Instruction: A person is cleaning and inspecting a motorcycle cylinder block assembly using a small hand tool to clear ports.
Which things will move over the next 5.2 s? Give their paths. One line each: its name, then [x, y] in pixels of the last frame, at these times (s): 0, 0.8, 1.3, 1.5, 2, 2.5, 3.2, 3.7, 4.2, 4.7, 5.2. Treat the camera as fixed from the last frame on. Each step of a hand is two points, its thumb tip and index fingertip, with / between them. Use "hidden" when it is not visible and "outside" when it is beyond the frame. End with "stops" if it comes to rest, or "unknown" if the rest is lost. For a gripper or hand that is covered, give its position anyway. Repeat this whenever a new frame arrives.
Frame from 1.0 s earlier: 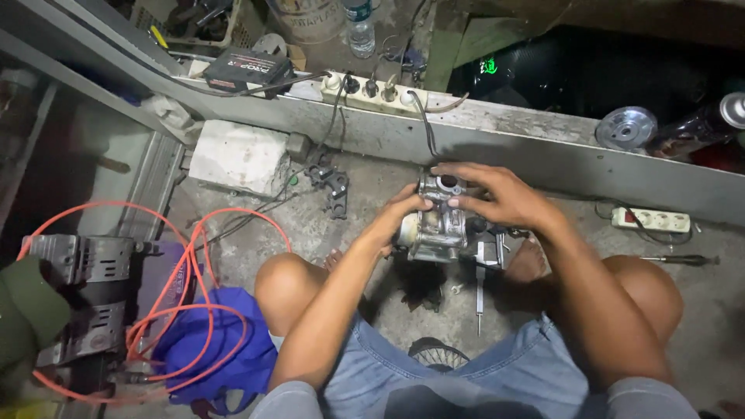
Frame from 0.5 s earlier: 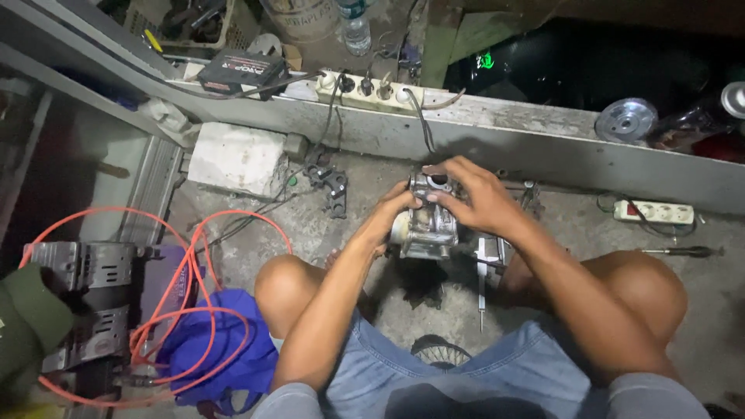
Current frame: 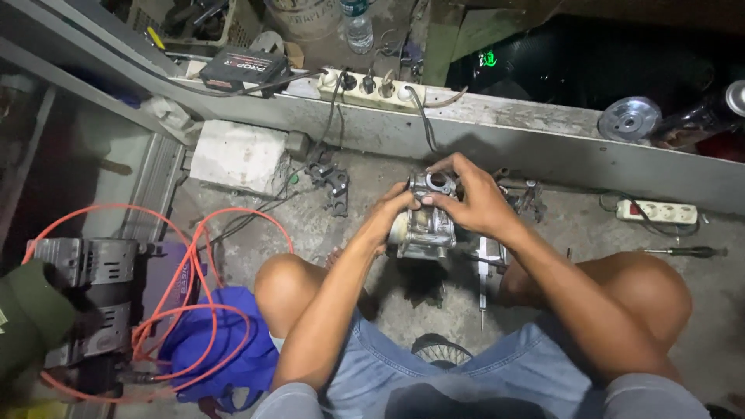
left hand: [429, 204]/[433, 187] [421, 207]/[423, 196] [421, 205]/[423, 194] [417, 208]/[419, 196] [424, 205]/[425, 194] [425, 205]/[427, 197] [437, 213]/[434, 197] [430, 212]/[433, 197] [434, 211]/[435, 199] [420, 208]/[424, 193] [418, 200]/[421, 176]
right hand: [429, 200]/[431, 167] [428, 203]/[427, 167] [425, 201]/[426, 170] [442, 204]/[429, 175] [444, 197]/[430, 175] [442, 202]/[430, 176] [428, 207]/[432, 175] [427, 205]/[429, 170] [425, 202]/[434, 176] [454, 200]/[445, 156] [482, 154]/[481, 147]

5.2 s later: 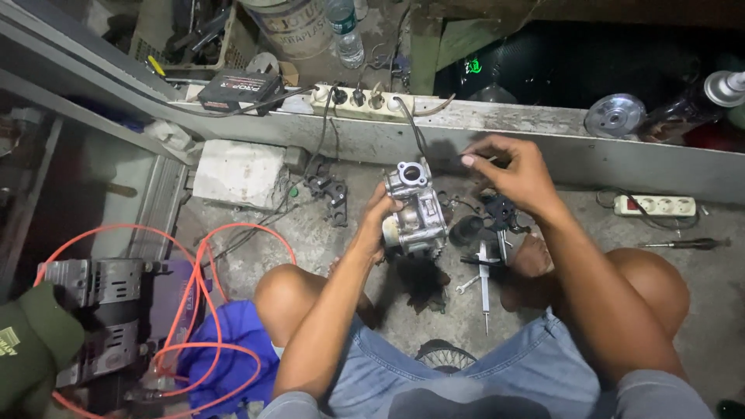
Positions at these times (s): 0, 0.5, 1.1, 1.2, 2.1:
silver metal cylinder block assembly: [414, 211] [419, 210] [434, 220] [434, 221] [437, 228]
left hand: [407, 206]/[411, 183] [412, 207]/[409, 181] [438, 219]/[422, 191] [437, 220]/[426, 196] [432, 221]/[418, 202]
right hand: [466, 158]/[465, 151] [428, 195]/[437, 149] [423, 196]/[432, 172] [421, 200]/[435, 175] [414, 200]/[422, 182]

